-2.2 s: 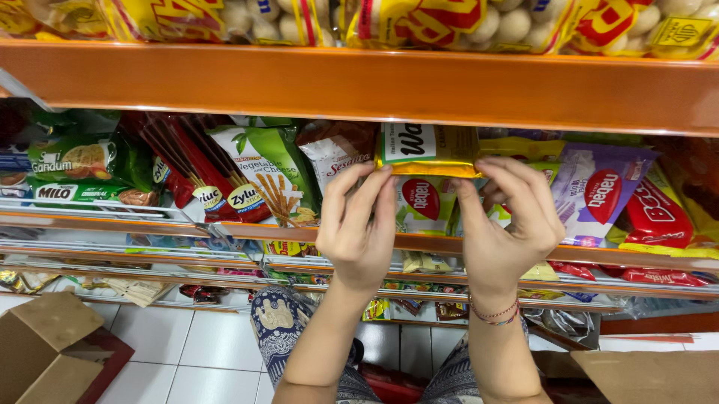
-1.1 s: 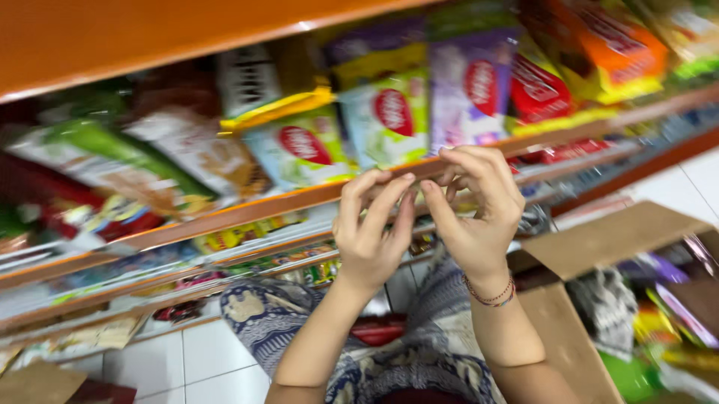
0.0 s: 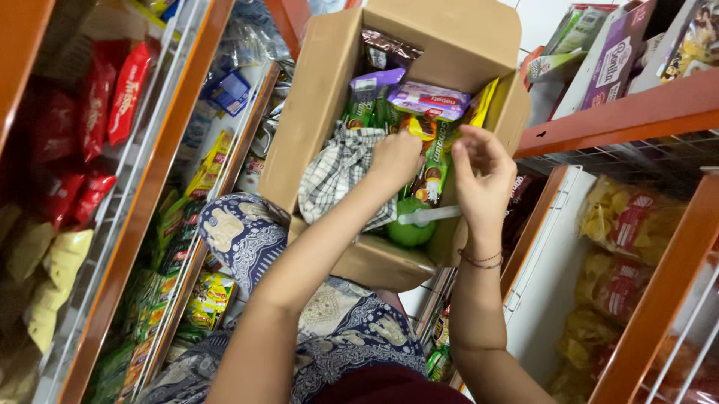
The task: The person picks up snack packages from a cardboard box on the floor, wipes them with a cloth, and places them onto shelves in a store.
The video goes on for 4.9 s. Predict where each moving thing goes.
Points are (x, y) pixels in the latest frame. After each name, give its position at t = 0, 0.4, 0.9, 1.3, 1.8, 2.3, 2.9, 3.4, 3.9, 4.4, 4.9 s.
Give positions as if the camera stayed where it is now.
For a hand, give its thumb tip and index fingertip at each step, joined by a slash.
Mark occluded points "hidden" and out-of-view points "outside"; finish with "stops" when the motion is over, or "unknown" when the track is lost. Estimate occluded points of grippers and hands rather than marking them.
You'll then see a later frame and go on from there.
orange and yellow Better biscuit pack: (420, 128) (418, 127) (452, 157) (444, 154) (531, 135) (534, 142) (573, 184) (322, 205) (205, 351) (155, 263) (84, 366)
black and white checkered cloth: (340, 174) (340, 174) (340, 174) (340, 174) (370, 169) (385, 120) stops
beige-green cloth: hidden hidden hidden hidden hidden (362, 196) (360, 118) (255, 170) (99, 338) (198, 382) outside
left hand: (417, 161)/(410, 157) (412, 148)/(405, 147) (440, 169)/(429, 157) (391, 147)/(406, 126) (344, 157)/(366, 148) (358, 172)/(366, 149) (347, 158)/(355, 137) (271, 228)/(268, 184) (113, 376)/outside outside outside
right hand: (456, 143)/(462, 129) (457, 145)/(461, 130) (425, 171)/(423, 124) (418, 186)/(427, 129) (520, 149)/(524, 113) (514, 149)/(531, 125) (627, 210)/(590, 147) (346, 246)/(347, 149) (176, 309)/(177, 229) (178, 254)/(146, 232) (103, 396)/(104, 308)

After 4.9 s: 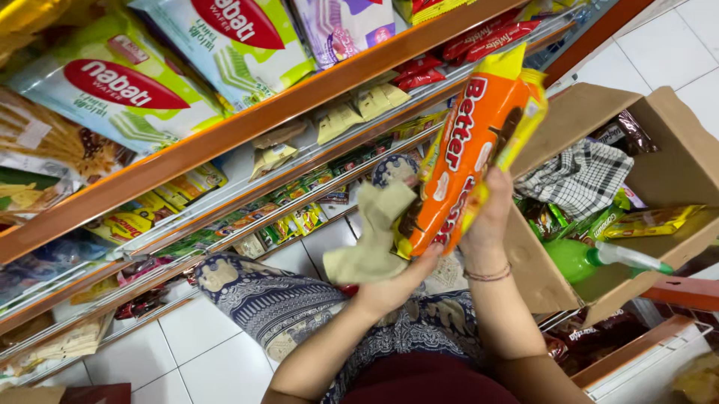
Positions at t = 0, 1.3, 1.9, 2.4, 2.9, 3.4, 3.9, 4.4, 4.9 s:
orange and yellow Better biscuit pack: (472, 151) (512, 228) (715, 267) (686, 265) (630, 232) (588, 156) (600, 151) (538, 134) (508, 124)
black and white checkered cloth: (576, 180) (576, 180) (576, 180) (578, 170) (662, 190) (596, 212) (516, 222) (497, 204) (536, 209)
beige-green cloth: (371, 236) (526, 134) (520, 238) (515, 229) hidden hidden hidden hidden hidden
left hand: (436, 253)/(409, 201) (535, 141)/(542, 109) (546, 234)/(539, 210) (569, 184)/(587, 176) (670, 259)/(678, 175) (567, 279)/(603, 211) (506, 266)/(504, 230) (495, 255)/(493, 209) (506, 290)/(535, 219)
right hand: (497, 172)/(479, 133) (532, 237)/(507, 215) outside/(701, 256) (702, 283)/(682, 257) (623, 250)/(609, 227) (572, 223)/(546, 206) (586, 198)/(546, 169) (542, 187)/(546, 155) (521, 200)/(502, 179)

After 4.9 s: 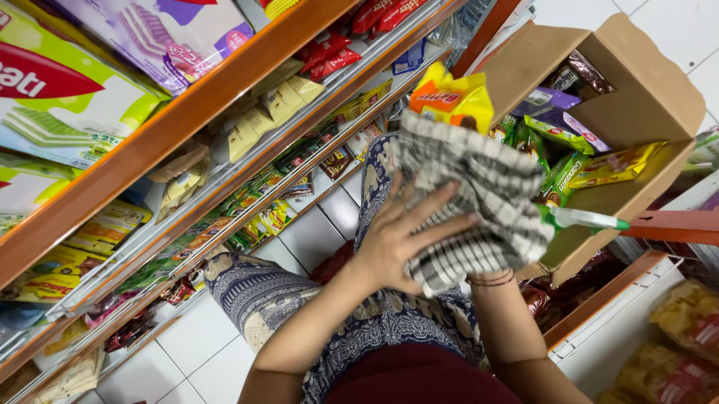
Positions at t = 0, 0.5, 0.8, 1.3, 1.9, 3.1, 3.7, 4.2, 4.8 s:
orange and yellow Better biscuit pack: (452, 103) (489, 111) (484, 242) (556, 205) (549, 197) (316, 22) outside outside outside
black and white checkered cloth: (474, 202) (487, 208) (493, 127) (560, 119) (505, 181) stops
left hand: (451, 293)/(472, 215) (470, 296)/(484, 216) (494, 196)/(484, 135) (521, 161)/(519, 140) (538, 154)/(533, 130) (371, 157)/(333, 112) (342, 91)/(272, 35) (281, 24)/outside (256, 14)/outside
right hand: (475, 183)/(455, 162) (494, 181)/(468, 154) (500, 206)/(481, 164) (598, 220)/(543, 190) (573, 201)/(527, 184) (363, 110)/(356, 47) (372, 67)/(364, 23) outside outside

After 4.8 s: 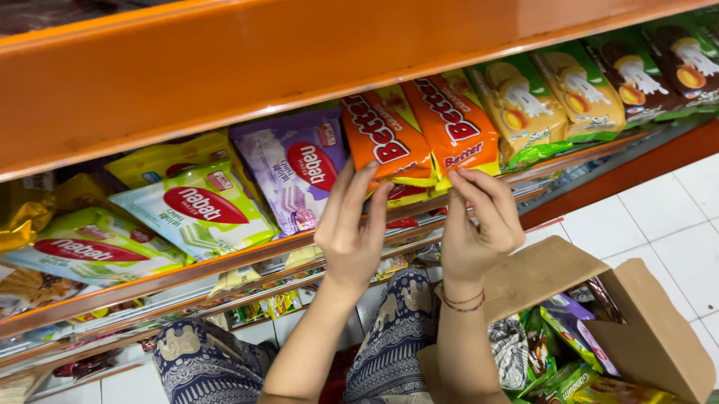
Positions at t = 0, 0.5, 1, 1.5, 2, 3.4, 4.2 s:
orange and yellow Better biscuit pack: (388, 137) (405, 154) hidden hidden hidden hidden hidden
beige-green cloth: hidden hidden hidden hidden hidden (486, 356) outside
green Sari Gandum biscuit pack: hidden hidden (584, 356) (535, 354) (659, 364) outside (612, 341)
left hand: (385, 183)/(368, 164) (440, 258)/(429, 240) (557, 362)/(570, 348) (531, 347)/(539, 331) (627, 378)/(611, 357) (492, 314)/(486, 305) outside
right hand: (456, 182)/(458, 171) (511, 257)/(539, 256) (627, 398)/(637, 398) outside (627, 398)/(601, 382) outside/(655, 399) outside/(570, 363)

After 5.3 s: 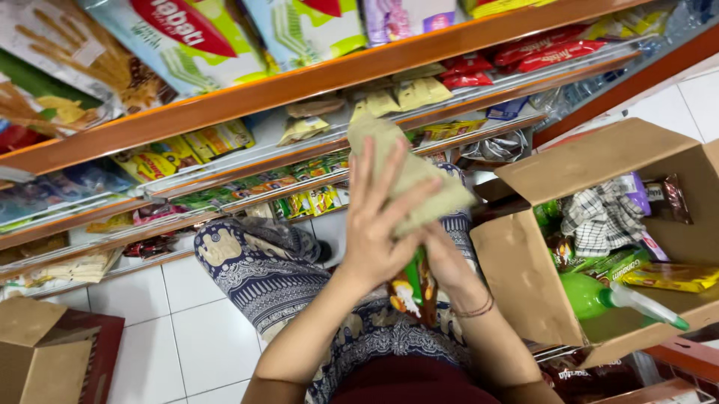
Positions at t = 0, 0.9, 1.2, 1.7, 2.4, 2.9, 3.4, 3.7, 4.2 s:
black and white checkered cloth: (603, 218) (603, 218) (603, 218) (603, 218) (603, 218) (632, 215) (607, 217) (698, 262) (655, 238)
beige-green cloth: (410, 177) (391, 239) (424, 240) (452, 239) (597, 189) (682, 223) (682, 223) (682, 223) hidden
green Sari Gandum biscuit pack: (413, 281) (440, 142) (432, 147) (464, 159) (581, 275) outside (709, 326) (700, 321) (568, 323)
left hand: (419, 221)/(432, 181) (415, 265)/(403, 235) (445, 310)/(454, 262) (456, 304)/(482, 269) (576, 205)/(595, 184) (596, 228)/(606, 221) (580, 223)/(586, 222) (639, 290)/(683, 243) (621, 297)/(675, 262)
right hand: (416, 218)/(409, 193) (452, 179)/(468, 138) (458, 187)/(425, 170) (481, 209)/(436, 192) (614, 298)/(590, 254) outside outside/(718, 314) outside/(706, 307) (616, 277)/(609, 247)

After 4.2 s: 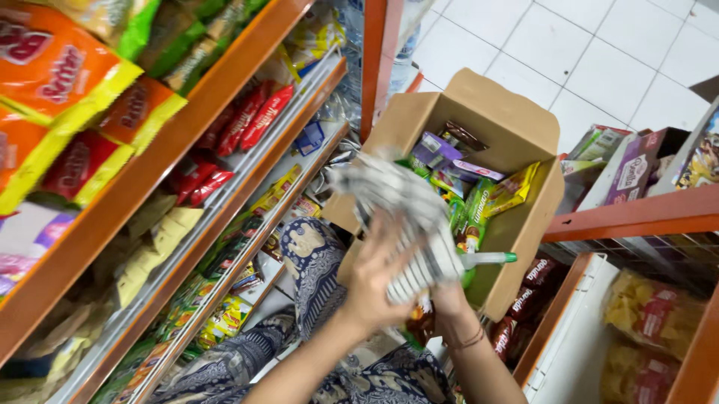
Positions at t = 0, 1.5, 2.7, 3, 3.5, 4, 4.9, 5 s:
black and white checkered cloth: (404, 222) (308, 291) (342, 188) (388, 259) (462, 199) stops
green Sari Gandum biscuit pack: (425, 314) (345, 199) (385, 292) (423, 253) (426, 239) (292, 196) outside outside
left hand: (422, 282)/(423, 236) (332, 335)/(303, 302) (329, 193)/(321, 171) (415, 194)/(404, 173) (402, 209)/(404, 185) (252, 220)/(223, 165) (201, 95)/(153, 45) (207, 88)/(157, 34)
right hand: (428, 251)/(416, 224) (354, 241)/(370, 198) (397, 257)/(374, 250) (454, 255)/(405, 241) (459, 249)/(414, 228) (367, 273)/(377, 221) outside outside

